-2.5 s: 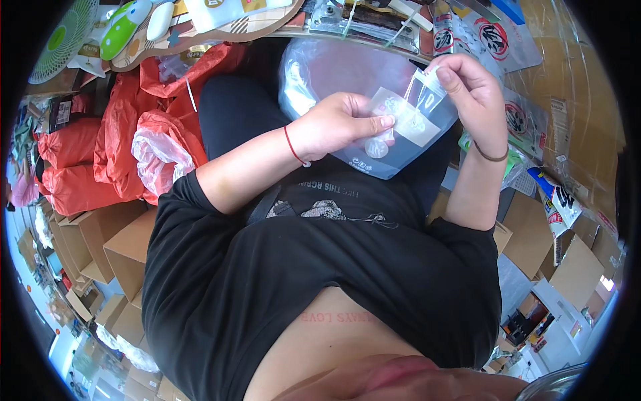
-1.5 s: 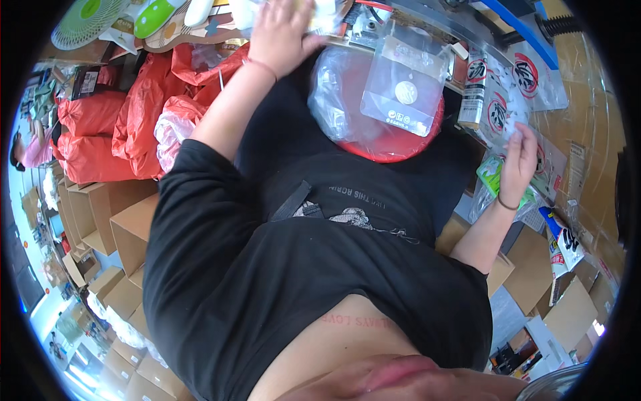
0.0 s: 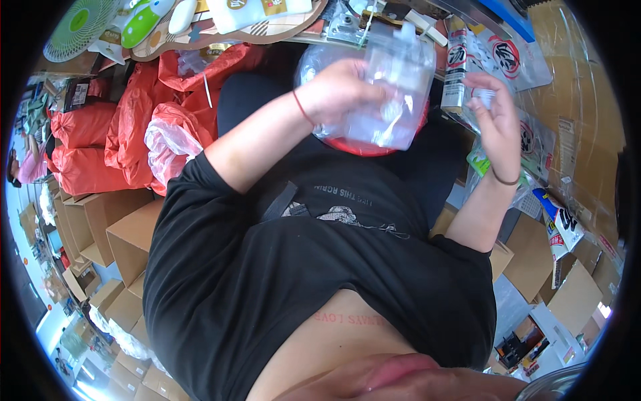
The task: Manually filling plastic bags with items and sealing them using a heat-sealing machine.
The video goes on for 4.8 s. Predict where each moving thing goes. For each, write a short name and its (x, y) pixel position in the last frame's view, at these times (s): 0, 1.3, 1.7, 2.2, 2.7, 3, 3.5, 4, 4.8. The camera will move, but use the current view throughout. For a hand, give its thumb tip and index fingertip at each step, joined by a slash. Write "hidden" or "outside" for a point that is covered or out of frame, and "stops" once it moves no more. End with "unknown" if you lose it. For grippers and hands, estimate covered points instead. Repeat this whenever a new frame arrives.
clear pouch with gold label: hidden (405, 112) (410, 135) (393, 117) (385, 72) (381, 70) (381, 70) hidden hidden
clear pouch with gold label: hidden hidden hidden hidden hidden (287, 20) (393, 81) (403, 135) (380, 69)
white plastic spout: hidden (453, 74) (441, 87) (415, 65) hidden hidden hidden hidden hidden
white plastic spout: hidden hidden hidden hidden hidden (495, 89) (413, 45) (437, 90) hidden
left hand: (391, 95)/(399, 90) (386, 107)/(385, 114) (400, 120)/(403, 130) (388, 123)/(397, 115) (374, 52)/(376, 46) (292, 17)/outside (364, 92)/(360, 89) (399, 130)/(406, 131) (292, 20)/(278, 3)
right hand: (473, 89)/(472, 74) (464, 70)/(455, 51) (458, 87)/(447, 76) (476, 77)/(484, 64) (472, 91)/(470, 75) (489, 89)/(491, 80) (424, 54)/(419, 45) (449, 83)/(443, 76) (459, 86)/(452, 84)

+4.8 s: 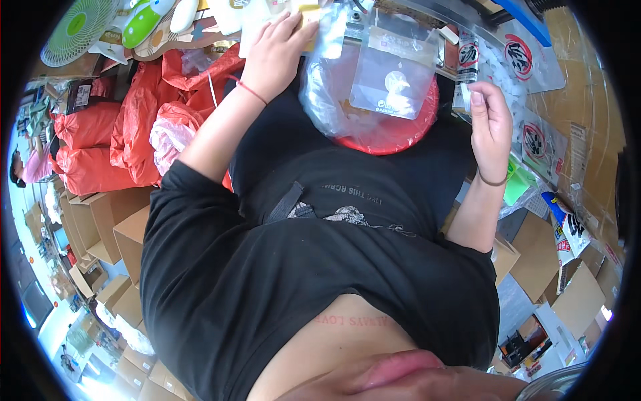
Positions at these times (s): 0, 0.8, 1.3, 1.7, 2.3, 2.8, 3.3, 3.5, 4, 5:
clear pouch with gold label: (306, 30) (405, 110) (398, 72) (398, 72) hidden hidden hidden hidden hidden hidden
clear pouch with gold label: hidden hidden hidden (358, 43) (419, 137) (396, 72) (399, 74) (399, 74) hidden hidden
clear pouch with gold label: hidden hidden hidden hidden hidden hidden (351, 36) (393, 66) (412, 130) (346, 28)
white plastic spout: (468, 94) (438, 62) hidden hidden hidden hidden hidden hidden hidden hidden
white plastic spout: hidden hidden hidden (501, 81) (458, 92) hidden hidden hidden hidden hidden
white plastic spout: hidden hidden hidden hidden hidden hidden (466, 89) (451, 57) (443, 93) hidden
left hand: (304, 15)/outside (409, 109)/(416, 105) (323, 0)/outside (345, 61)/(341, 56) (415, 137)/(421, 134) (377, 41)/(376, 32) (322, 46)/(323, 40) (360, 75)/(360, 73) (409, 129)/(415, 126) (287, 19)/outside
right hand: (476, 89)/(468, 87) (478, 81)/(480, 68) (489, 131)/(486, 113) (497, 81)/(498, 73) (473, 91)/(468, 80) (496, 91)/(502, 79) (473, 91)/(470, 79) (457, 61)/(450, 53) (455, 88)/(447, 78) (471, 74)/(467, 69)

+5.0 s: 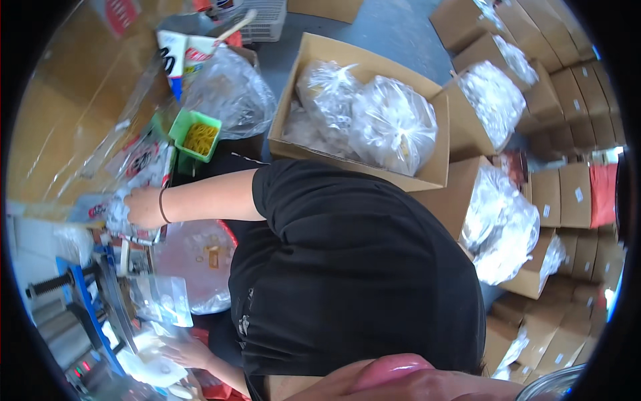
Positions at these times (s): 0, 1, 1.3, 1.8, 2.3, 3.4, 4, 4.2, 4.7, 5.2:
clear pouch with gold label: hidden (170, 295) (189, 285) (164, 296) (164, 296) hidden hidden hidden hidden hidden
clear pouch with gold label: hidden hidden hidden hidden hidden hidden (161, 318) (171, 302) (172, 304) (176, 288)
white plastic spout: hidden (138, 300) (148, 281) hidden hidden hidden hidden hidden hidden hidden
white plastic spout: hidden hidden hidden hidden hidden hidden (127, 202) (132, 283) (143, 289) (138, 276)
left hand: (169, 339)/(155, 345) (188, 304)/(191, 299) (197, 295)/(196, 285) (155, 310)/(153, 307) (177, 329)/(175, 329) (149, 325)/(144, 328) (177, 322)/(175, 320) (180, 305)/(180, 300) (178, 297)/(185, 287) (183, 289)/(188, 282)
right hand: (140, 217)/(141, 217) (134, 294)/(131, 295) (138, 248)/(130, 248) (157, 203)/(151, 199) (145, 263)/(147, 255) (159, 214)/(155, 210) (131, 207)/(122, 206) (132, 281)/(125, 281) (133, 282)/(132, 280) (134, 278)/(134, 275)

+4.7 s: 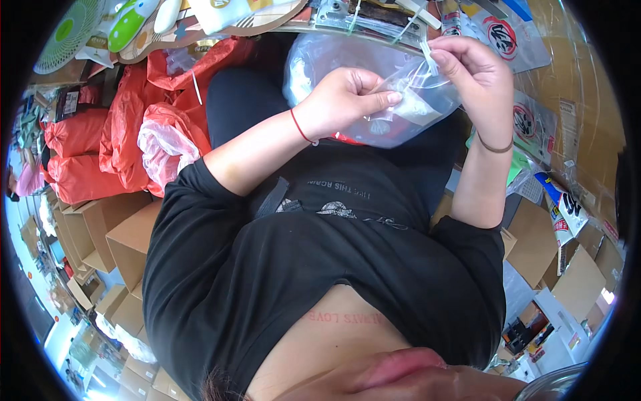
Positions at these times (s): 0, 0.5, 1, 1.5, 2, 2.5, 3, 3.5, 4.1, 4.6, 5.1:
clear pouch with gold label: (413, 102) (418, 110) (393, 102) (384, 63) (384, 63) hidden hidden hidden hidden hidden hidden
clear pouch with gold label: hidden hidden hidden hidden (354, 37) (399, 104) (381, 54) (381, 54) hidden hidden hidden
clear pouch with gold label: hidden hidden hidden hidden hidden hidden hidden (362, 40) (415, 109) (392, 78) (380, 57)
white plastic spout: (430, 56) (452, 66) (419, 53) hidden hidden hidden hidden hidden hidden hidden hidden
white plastic spout: hidden hidden hidden hidden hidden hidden hidden (422, 47) (443, 57) (406, 21) hidden
left hand: (398, 99)/(396, 105) (400, 106)/(399, 109) (395, 99)/(401, 95) (334, 18)/(322, 4) (331, 50)/(331, 48) (396, 108)/(403, 105) (318, 5)/outside (342, 57)/(338, 59) (405, 108)/(406, 111) (395, 78)/(402, 73) (286, 6)/outside
right hand: (451, 55)/(448, 50) (455, 61)/(452, 57) (477, 62)/(476, 47) (470, 79)/(468, 56) (432, 53)/(428, 46) (464, 63)/(462, 50) (483, 74)/(483, 63) (431, 48)/(423, 39) (460, 57)/(454, 59) (466, 89)/(472, 75) (488, 97)/(484, 88)

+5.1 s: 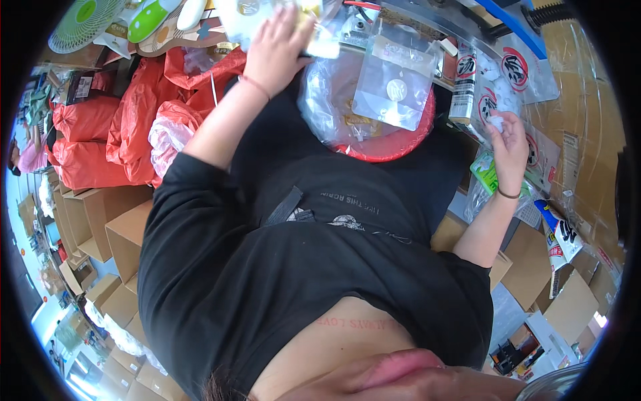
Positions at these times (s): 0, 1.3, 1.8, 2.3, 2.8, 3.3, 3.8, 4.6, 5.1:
clear pouch with gold label: (298, 26) (399, 82) (399, 82) hidden hidden hidden hidden hidden hidden
clear pouch with gold label: hidden hidden (369, 60) (419, 137) (421, 133) (398, 74) (398, 74) hidden hidden
clear pouch with gold label: hidden hidden hidden hidden hidden hidden (381, 61) (399, 75) (397, 74)
white plastic spout: hidden hidden (466, 90) (449, 96) (452, 96) hidden hidden hidden hidden
left hand: (310, 18)/outside (345, 14)/outside (354, 71)/(350, 65) (419, 121)/(419, 129) (414, 133)/(420, 133) (345, 27)/(331, 7) (356, 69)/(353, 68) (395, 66)/(397, 60) (311, 40)/(311, 31)
right hand: (496, 123)/(493, 113) (484, 105)/(486, 84) (471, 95)/(471, 79) (451, 90)/(450, 83) (469, 90)/(464, 77) (487, 100)/(490, 90) (447, 71)/(443, 70) (480, 92)/(484, 79) (490, 91)/(498, 83)

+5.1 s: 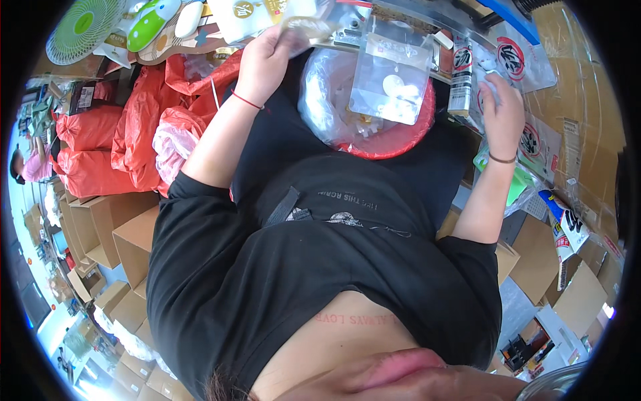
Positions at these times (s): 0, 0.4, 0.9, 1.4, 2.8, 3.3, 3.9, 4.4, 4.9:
clear pouch with gold label: (311, 26) (371, 77) (408, 117) (417, 131) (394, 74) (393, 70) (372, 95) (180, 75) hidden
white plastic spout: hidden (488, 92) (443, 79) (452, 96) (402, 20) (394, 27) (385, 37) hidden hidden
white plastic spout: hidden hidden hidden hidden hidden hidden (491, 97) (510, 116) (459, 206)
left hand: (306, 43)/(306, 35) (358, 75)/(360, 74) (398, 109)/(400, 114) (410, 128)/(415, 133) (394, 65)/(397, 61) (325, 28)/(313, 29) (354, 98)/(357, 98) (169, 95)/(164, 85) (227, 55)/(223, 48)
right hand: (486, 83)/(494, 75) (485, 88)/(491, 85) (451, 77)/(445, 72) (459, 92)/(456, 92) (479, 98)/(481, 86) (487, 102)/(494, 98) (486, 96)/(491, 94) (500, 102)/(506, 99) (457, 194)/(462, 197)

